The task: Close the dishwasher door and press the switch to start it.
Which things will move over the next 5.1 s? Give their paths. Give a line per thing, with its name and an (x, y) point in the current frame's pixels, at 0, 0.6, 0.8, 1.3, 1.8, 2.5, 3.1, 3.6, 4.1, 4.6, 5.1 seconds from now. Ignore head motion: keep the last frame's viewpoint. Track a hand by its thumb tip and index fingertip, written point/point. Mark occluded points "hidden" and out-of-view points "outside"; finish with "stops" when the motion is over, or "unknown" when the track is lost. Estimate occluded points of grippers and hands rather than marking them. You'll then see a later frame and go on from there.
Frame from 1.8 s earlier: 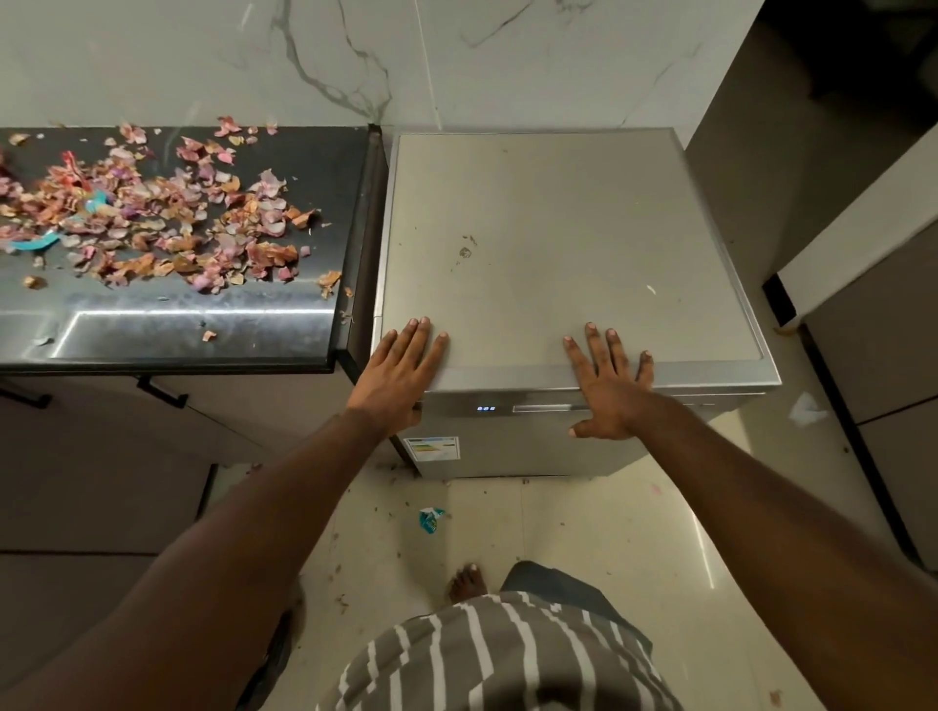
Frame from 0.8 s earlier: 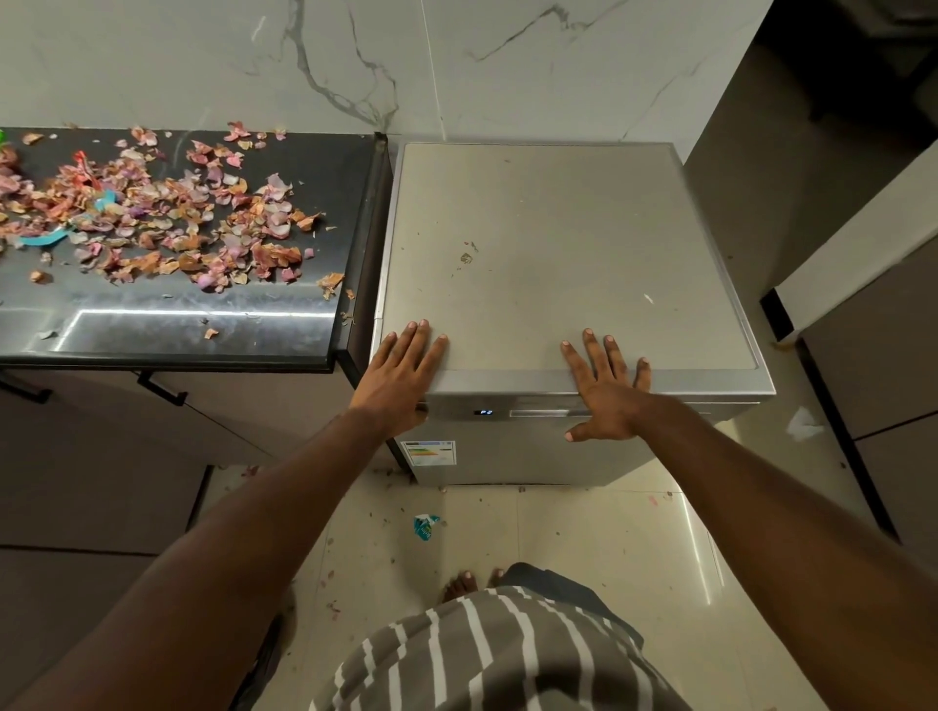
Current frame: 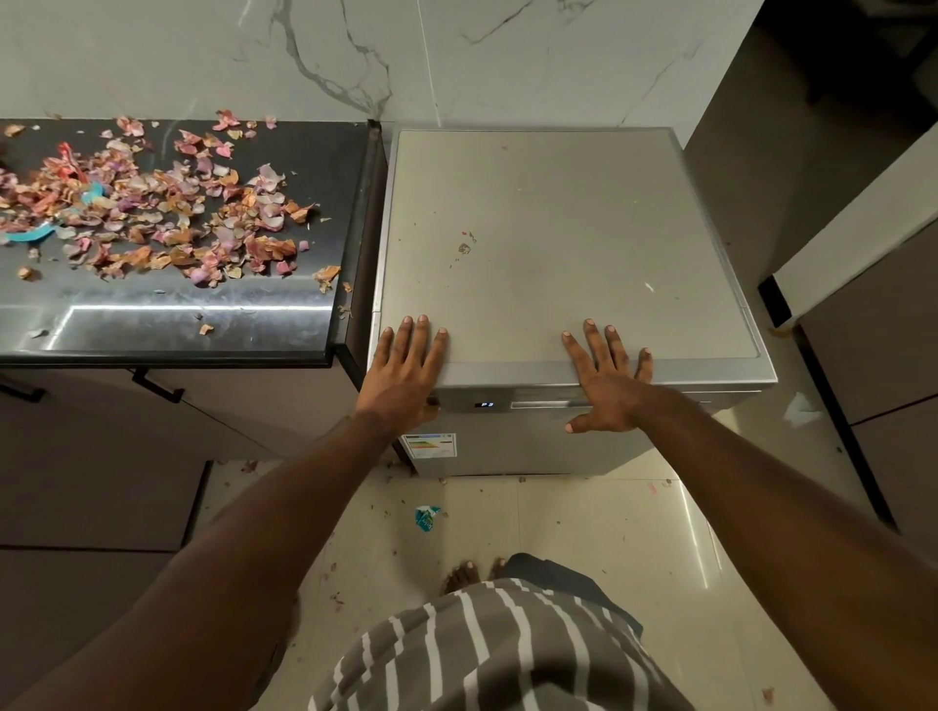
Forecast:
left hand: (436, 409)/(435, 329) (432, 413)/(434, 330) (439, 411)/(435, 327) (540, 355)/(437, 323) (541, 358)/(490, 317) (537, 356)/(491, 316) (546, 357)/(493, 311) (552, 359)/(493, 305) (532, 386)/(509, 307) (530, 391)/(519, 307) (533, 387)/(518, 305)
right hand: (567, 433)/(572, 335) (564, 431)/(574, 334) (565, 432)/(574, 334) (673, 407)/(637, 349) (731, 385)/(723, 355) (721, 391)/(721, 357) (728, 393)/(721, 359) (683, 392)/(718, 361) (594, 397)/(598, 318) stops

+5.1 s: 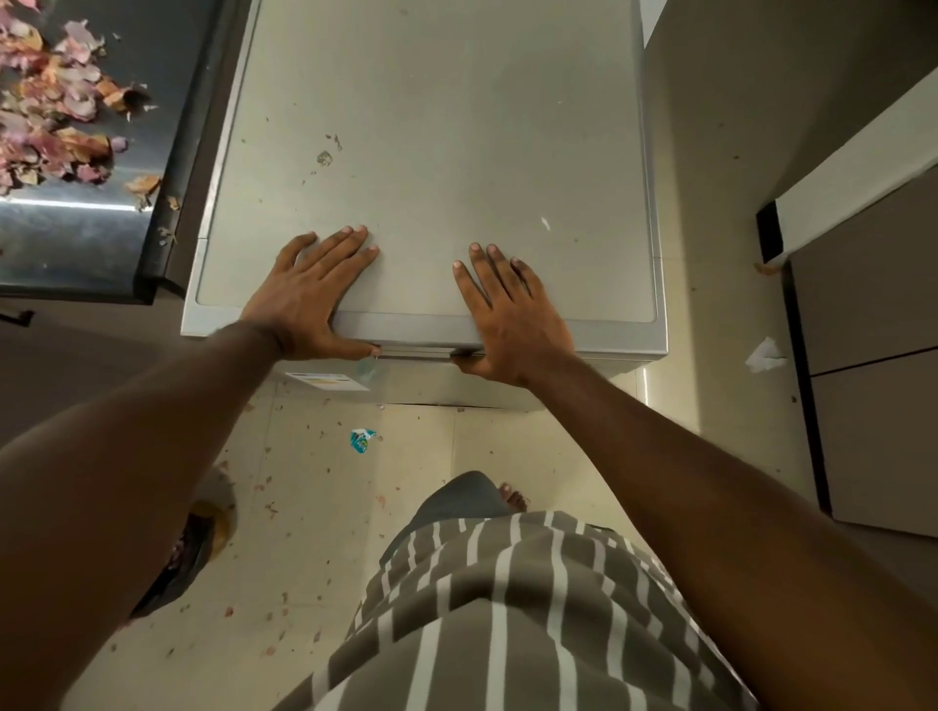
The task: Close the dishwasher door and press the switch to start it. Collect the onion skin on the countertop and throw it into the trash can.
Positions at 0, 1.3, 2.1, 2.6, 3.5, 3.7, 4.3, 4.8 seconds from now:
left hand: (378, 344)/(372, 241) (377, 344)/(370, 240) (377, 344)/(369, 241) (377, 344)/(370, 241) (382, 347)/(374, 241) (380, 348)/(375, 237) (110, 240)/(89, 219) (75, 285)/(52, 222)
right hand: (456, 359)/(469, 264) (455, 357)/(469, 263) (455, 357)/(470, 264) (455, 357)/(470, 265) (443, 352)/(463, 267) (413, 272)/(453, 262) (326, 262)/(347, 248) (331, 271)/(359, 244)

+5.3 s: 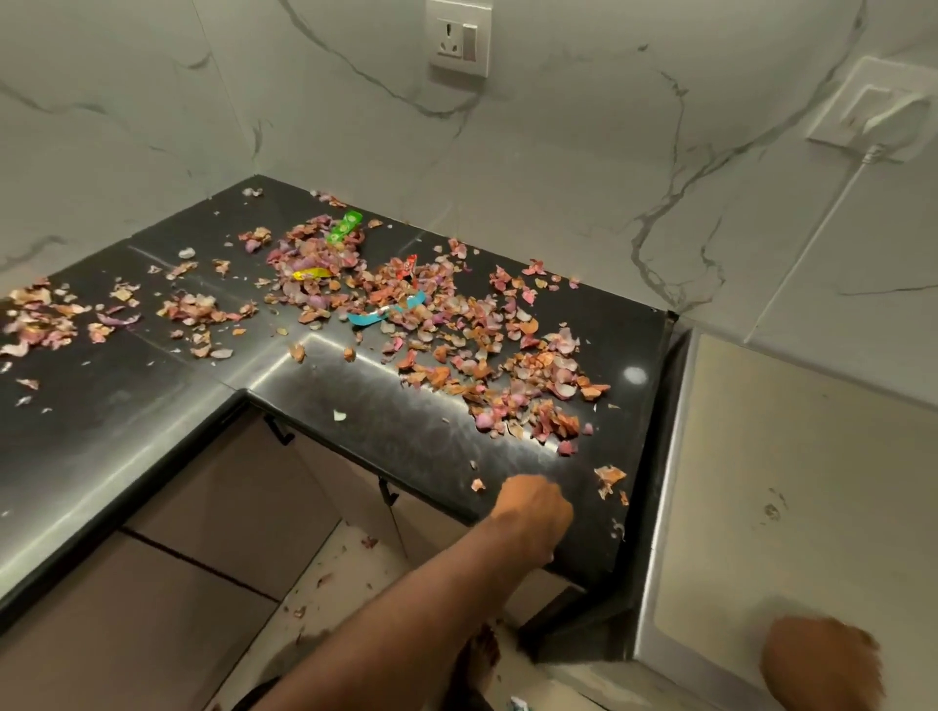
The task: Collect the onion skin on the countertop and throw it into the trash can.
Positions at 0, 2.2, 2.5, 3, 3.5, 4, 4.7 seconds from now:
pile of onion skins: (484, 352) (484, 352) (481, 341) (476, 318) (475, 322) (474, 324) (454, 329)

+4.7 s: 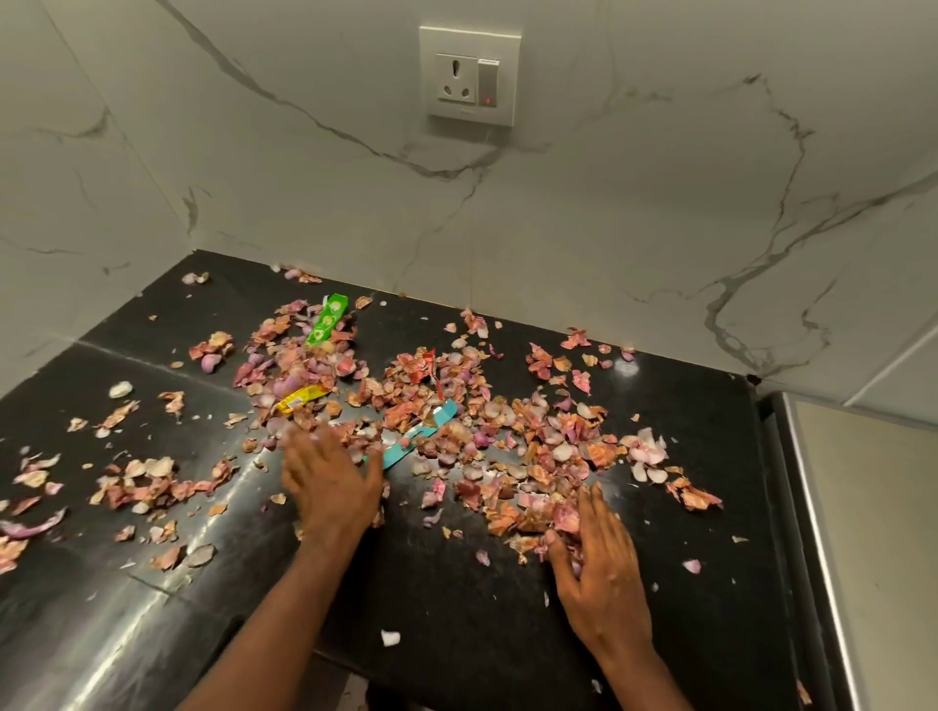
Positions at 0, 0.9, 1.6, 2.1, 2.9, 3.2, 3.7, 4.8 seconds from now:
pile of onion skins: (513, 462) (510, 459) (517, 472) (528, 477) (527, 478) (528, 471) (530, 484) (525, 468)
blue wrapper strip: (416, 435) (563, 455) stops
left hand: (376, 449)/(322, 423) (474, 444)/(473, 439) (460, 499)/(419, 462) (436, 483)/(442, 446) (329, 498)/(305, 490) (405, 488)/(418, 478) (426, 446)/(430, 456) (424, 453)/(434, 472)
right hand: (554, 535)/(586, 490) (562, 527)/(583, 484) (560, 527)/(578, 485) (604, 551)/(613, 492) (590, 547)/(597, 495) (591, 545)/(594, 495) (612, 533)/(609, 509) (517, 537)/(512, 498)

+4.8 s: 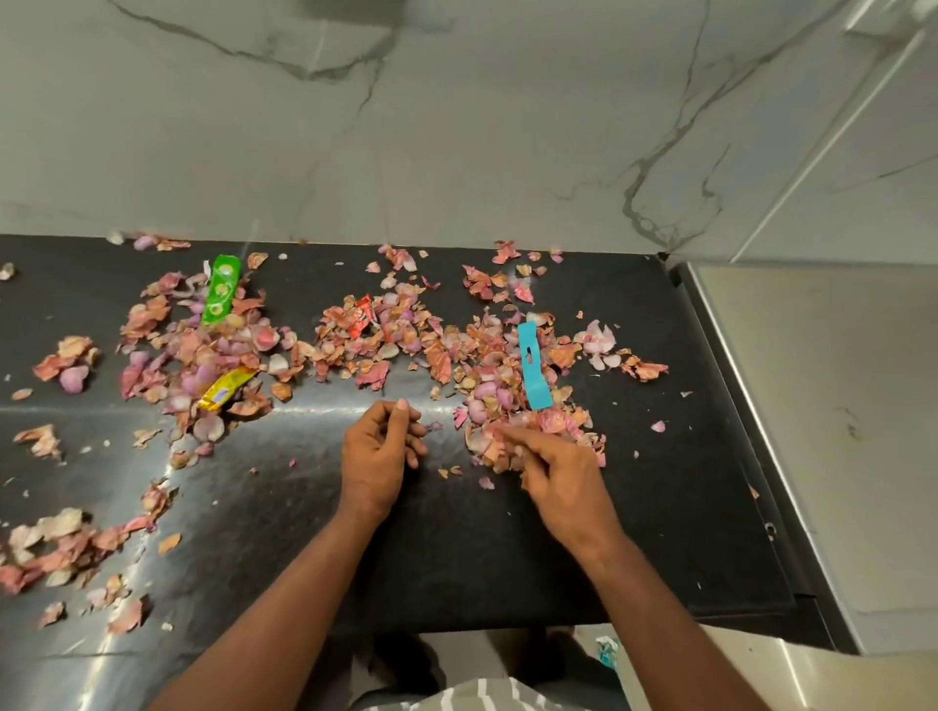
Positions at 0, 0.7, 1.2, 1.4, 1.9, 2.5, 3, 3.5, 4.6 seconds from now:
left hand: (400, 404)/(416, 420) (415, 409)/(427, 422) (420, 410)/(430, 421) stops
right hand: (519, 453)/(504, 420) (593, 515)/(576, 505) (555, 498)/(542, 501) (542, 432)/(526, 417) (591, 433)/(634, 406) (574, 412)/(569, 393) (626, 428)/(616, 400) (602, 453)/(597, 443) (564, 397)/(560, 360)

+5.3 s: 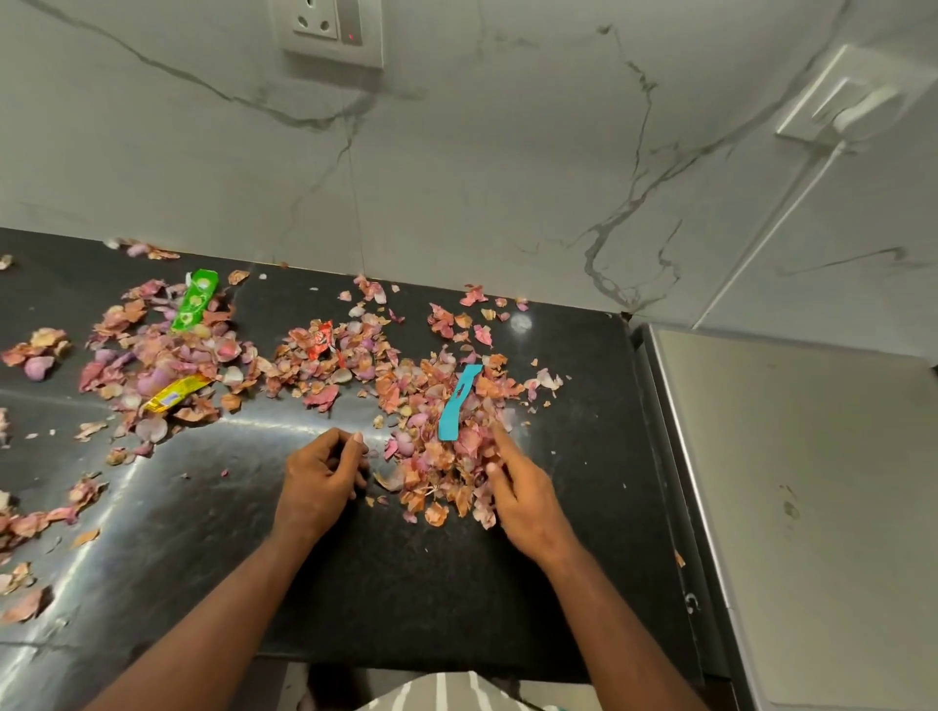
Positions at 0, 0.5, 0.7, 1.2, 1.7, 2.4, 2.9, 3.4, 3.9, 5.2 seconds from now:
small red wrapper: (319, 339) (319, 339) (319, 339) (319, 339) (319, 339) (369, 355) (432, 377) stops
left hand: (358, 440)/(365, 452) (359, 442)/(365, 455) (358, 441)/(365, 454) (359, 439)/(365, 451) (356, 444)/(361, 422) (358, 349)/(361, 343) (340, 350)/(330, 312) (385, 394)/(396, 376) (309, 366)/(269, 348) (361, 402)/(345, 370)
right hand: (489, 464)/(492, 417) (481, 440)/(497, 404) (494, 447)/(479, 409) (501, 460)/(522, 428) (495, 431)/(497, 404) (504, 440)/(502, 413) (505, 439)/(498, 414) (503, 440)/(497, 419) (505, 438)/(496, 418) (482, 416)/(473, 403)

